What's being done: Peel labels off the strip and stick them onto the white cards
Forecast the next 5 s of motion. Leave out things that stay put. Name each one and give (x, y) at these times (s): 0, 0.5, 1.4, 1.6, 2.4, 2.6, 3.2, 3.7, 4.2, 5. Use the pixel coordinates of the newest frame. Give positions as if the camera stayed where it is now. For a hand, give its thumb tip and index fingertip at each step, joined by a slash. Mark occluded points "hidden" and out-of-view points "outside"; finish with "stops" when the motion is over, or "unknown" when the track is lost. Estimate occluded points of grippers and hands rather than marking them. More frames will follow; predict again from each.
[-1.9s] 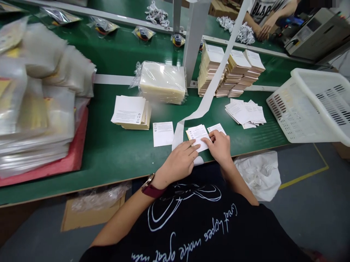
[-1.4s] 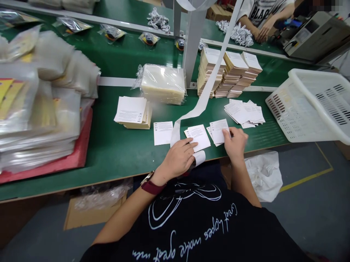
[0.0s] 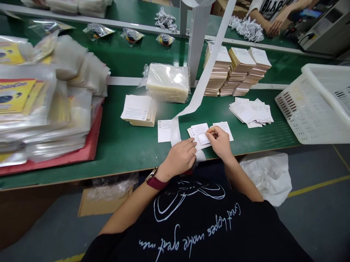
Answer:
long white label strip: (195, 102) (197, 102) (196, 101) (196, 101) (198, 102) (195, 102) (195, 99) (191, 102) (193, 102) (188, 100)
white printed card: (201, 134) (201, 134) (201, 133) (202, 134) (225, 131) stops
small white label: hidden hidden hidden hidden hidden (201, 153) (201, 149) (207, 139) (202, 139) (203, 138)
left hand: (193, 153)/(197, 153) (193, 153)/(197, 153) (194, 153)/(203, 146) (194, 152)/(203, 146) (190, 148)/(197, 148) (192, 151)/(203, 143) (193, 149)/(192, 155) (195, 154)/(196, 155) (195, 154)/(196, 155) (194, 154)/(198, 153)
right hand: (207, 134)/(207, 135) (206, 134)/(206, 136) (207, 133)/(211, 136) (208, 134)/(210, 137) (204, 155)/(201, 152) (206, 151)/(203, 150) (210, 151)/(206, 151) (211, 134)/(209, 134) (207, 135)/(205, 137) (207, 133)/(208, 124)

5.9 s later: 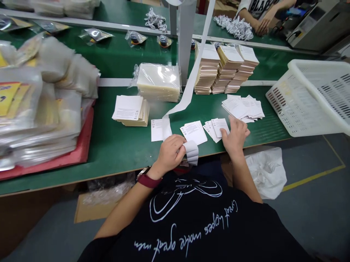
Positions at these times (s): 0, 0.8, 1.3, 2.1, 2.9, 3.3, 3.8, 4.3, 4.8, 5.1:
white printed card: (196, 132) (196, 132) (196, 132) (196, 132) (196, 132) (194, 133) (195, 132) (218, 124) (220, 126) (220, 126)
small white label: hidden (192, 150) (207, 144) (194, 137) (193, 136) (196, 136) (197, 136) hidden hidden hidden
left hand: (184, 145)/(187, 148) (183, 147)/(192, 143) (187, 150)/(188, 152) (188, 151)/(190, 151) (189, 151)/(191, 150) (188, 151)/(191, 149) (189, 150)/(191, 148) (188, 147)/(189, 147) (183, 143)/(188, 136) (184, 148)/(188, 148)
right hand: (222, 129)/(226, 119) (194, 147)/(196, 145) (215, 141)/(213, 142) (199, 132)/(198, 134) (198, 132)/(196, 135) (201, 128)/(203, 124) (202, 130)/(202, 133) (224, 124)/(224, 123) (195, 147)/(195, 145) (207, 146)/(206, 149)

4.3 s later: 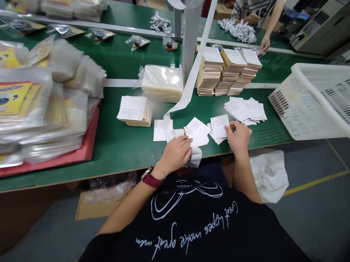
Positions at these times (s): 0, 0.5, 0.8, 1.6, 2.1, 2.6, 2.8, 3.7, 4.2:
long white label strip: (186, 98) (184, 99) (194, 97) (199, 97) (200, 99) (199, 98) (200, 98) (201, 100) (214, 119)
white printed card: (198, 130) (198, 130) (198, 130) (198, 130) (198, 130) (195, 132) (195, 133) (222, 131) (226, 134)
white card with yellow front: (161, 130) (161, 130) (161, 130) (161, 130) (161, 130) (161, 130) (161, 130) (161, 130) (175, 155)
small white label: hidden (194, 147) (200, 147) (200, 137) (197, 137) (196, 137) (198, 137) hidden hidden
left hand: (191, 147)/(192, 148) (186, 144)/(191, 137) (186, 148)/(190, 148) (194, 157)/(194, 155) (194, 156)/(195, 154) (193, 155)/(195, 154) (194, 155)/(195, 153) (175, 144)/(182, 143) (187, 183)/(195, 166)
right hand: (226, 126)/(227, 124) (197, 148)/(198, 146) (209, 148)/(208, 150) (204, 133)/(203, 133) (202, 134)/(200, 135) (200, 133)/(200, 130) (203, 131)/(203, 129) (222, 129)/(226, 127) (190, 176)/(189, 178)

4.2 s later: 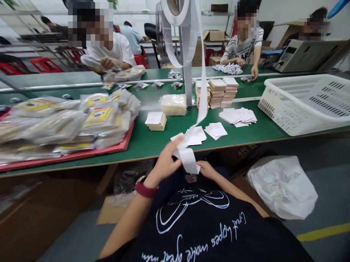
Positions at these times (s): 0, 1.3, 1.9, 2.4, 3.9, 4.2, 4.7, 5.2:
long white label strip: (202, 115) (196, 116) (189, 94) stops
white card with yellow front: (177, 140) (157, 157) (180, 159) (191, 163) (188, 169) (187, 169) (187, 163) (189, 167)
left hand: (183, 155)/(188, 141) (155, 157)/(156, 155) (177, 165)/(178, 157) (191, 170)/(196, 153) (188, 160)/(187, 162) (187, 159)/(187, 162) (188, 161)/(190, 162) (190, 160)/(191, 163)
right hand: (193, 168)/(192, 170) (197, 165)/(196, 165) (198, 167)/(187, 165) (196, 156)/(200, 164) (195, 157)/(192, 161) (195, 158)/(191, 161) (192, 158)/(190, 158) (192, 158)/(191, 161)

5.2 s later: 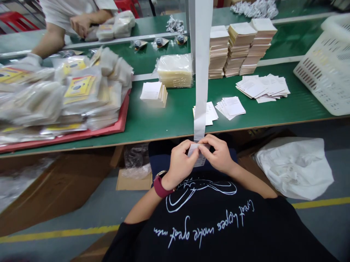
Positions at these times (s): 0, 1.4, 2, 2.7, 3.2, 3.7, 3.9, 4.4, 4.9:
white card with yellow front: (196, 154) (200, 85) (208, 77) (320, 95) (231, 79) (185, 91) (183, 92) (186, 93) (186, 95)
wrapped pack of clear bags: (175, 71) (167, 59) (157, 59) (170, 52) (170, 55) (166, 59) (165, 60) (160, 54) (166, 63)
left hand: (197, 148)/(199, 151) (168, 69)/(169, 60) (165, 72)/(167, 71) (175, 75)/(174, 73) (178, 79)/(178, 75) (172, 81)/(172, 69) (173, 82)/(173, 68) (173, 76)/(165, 66) (170, 78)/(170, 80)
right hand: (201, 146)/(199, 149) (210, 86)/(206, 87) (214, 73)/(215, 74) (329, 99)/(323, 102) (239, 83)/(236, 87) (189, 96)/(191, 100) (182, 99)/(184, 102) (186, 105)/(182, 99) (194, 99)/(187, 97)

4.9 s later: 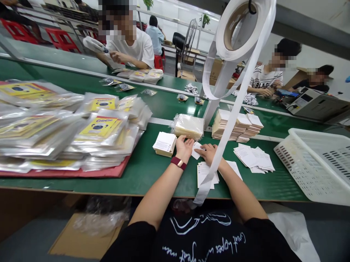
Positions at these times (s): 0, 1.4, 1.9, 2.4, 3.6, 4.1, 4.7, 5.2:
wrapped pack of clear bags: (189, 126) (187, 122) (187, 123) (184, 121) (188, 122) (187, 124) (188, 128) (191, 130)
left hand: (186, 135)/(186, 136) (189, 134)/(187, 135) (203, 121)/(203, 119) (210, 130)/(210, 123) (206, 140)/(206, 140) (209, 140)/(211, 141) (190, 115)/(183, 108) (187, 118)/(176, 111)
right hand: (201, 154)/(195, 150) (198, 151)/(198, 143) (198, 152)/(197, 139) (197, 154)/(196, 142) unknown

